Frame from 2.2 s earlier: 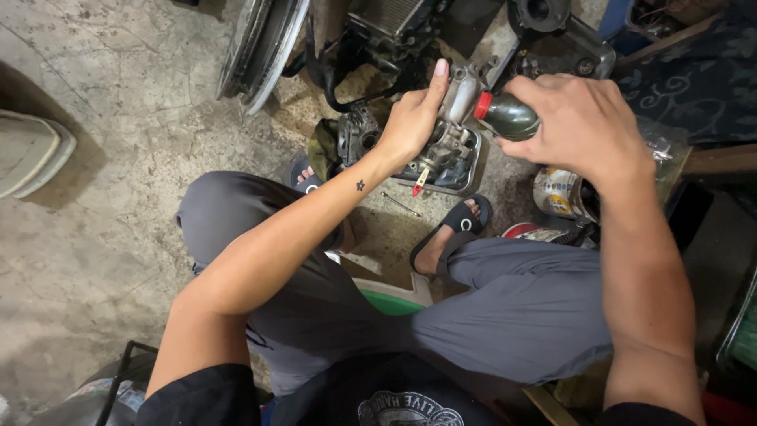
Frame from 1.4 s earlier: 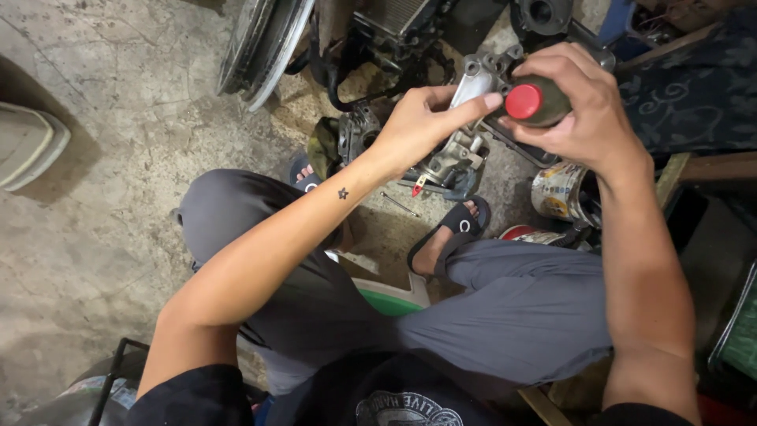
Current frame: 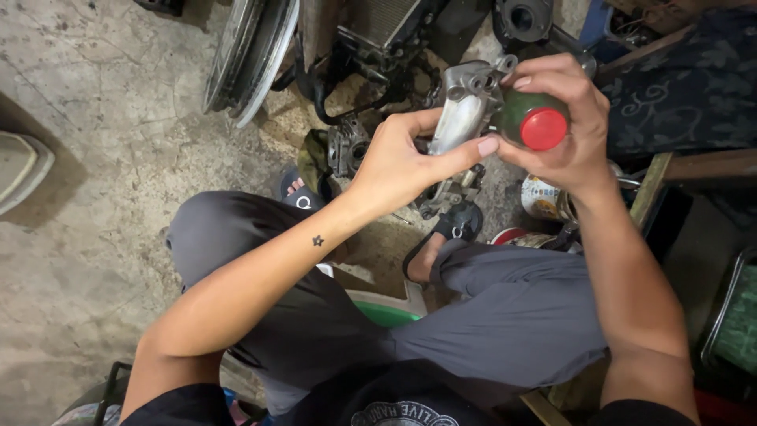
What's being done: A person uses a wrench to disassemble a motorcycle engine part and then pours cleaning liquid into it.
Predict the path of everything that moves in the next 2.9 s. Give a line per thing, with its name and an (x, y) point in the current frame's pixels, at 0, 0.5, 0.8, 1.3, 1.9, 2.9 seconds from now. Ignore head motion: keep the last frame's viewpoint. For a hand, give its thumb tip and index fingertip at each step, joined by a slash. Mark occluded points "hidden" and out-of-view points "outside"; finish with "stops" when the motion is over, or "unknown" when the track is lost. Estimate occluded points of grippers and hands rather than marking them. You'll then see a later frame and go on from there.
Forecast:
clear plastic bottle with red cap: (536, 116) (541, 115) (538, 110) (538, 104) (540, 98) (526, 96)
silver metal engine part: (465, 112) (467, 114) (466, 114) (465, 114) (458, 113) (446, 105)
left hand: (490, 144)/(486, 133) (492, 148)/(491, 135) (491, 149)/(490, 138) (492, 148)/(487, 136) (487, 147)/(475, 137) (464, 123)/(457, 116)
right hand: (482, 143)/(523, 87) (483, 138)/(530, 91) (483, 136)/(527, 93) (490, 132)/(522, 92) (493, 148)/(507, 88) (466, 121)/(492, 87)

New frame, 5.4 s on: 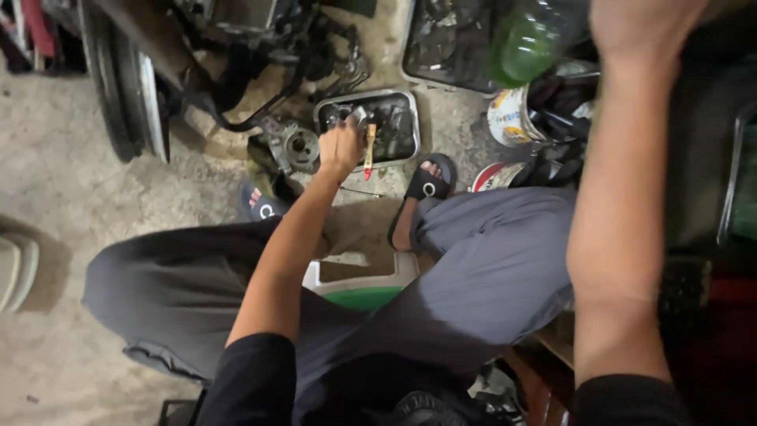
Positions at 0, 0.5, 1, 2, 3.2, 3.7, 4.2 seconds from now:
clear plastic bottle with red cap: hidden hidden hidden (309, 120) (294, 104) (297, 101) (373, 120)
silver metal engine part: (351, 122) (343, 121) (342, 131) (353, 154) stops
left hand: (362, 133)/(351, 124) (354, 144)/(351, 132) (375, 153)/(356, 142) (342, 156)/(318, 91) (325, 136)/(273, 62) (330, 139)/(282, 64) (378, 143)/(336, 95)

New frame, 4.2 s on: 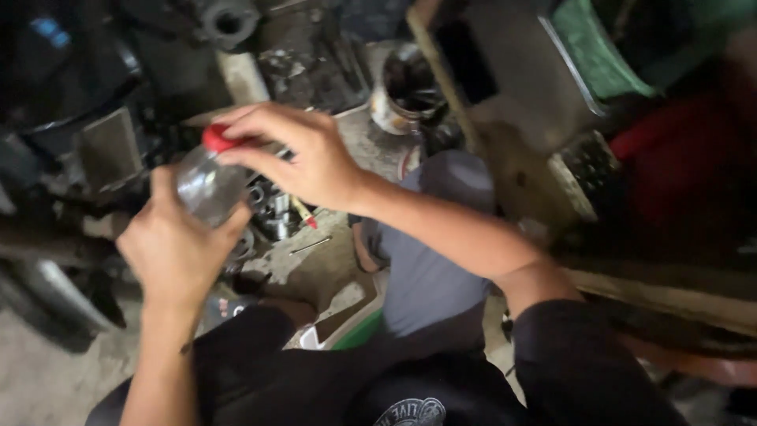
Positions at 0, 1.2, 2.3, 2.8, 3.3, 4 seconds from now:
clear plastic bottle with red cap: (209, 187) (159, 211) (153, 227) (158, 224) (178, 213) (209, 185)
left hand: (242, 198)/(182, 184) (207, 191)/(124, 179) (211, 215)/(134, 217) (218, 215)/(145, 218) (225, 207)/(159, 193) (256, 187)/(187, 178)
right hand: (223, 163)/(223, 136) (466, 206)/(461, 209) (479, 175)/(481, 175) (455, 232)/(446, 228) (535, 171)/(571, 156) (622, 110)/(662, 100)

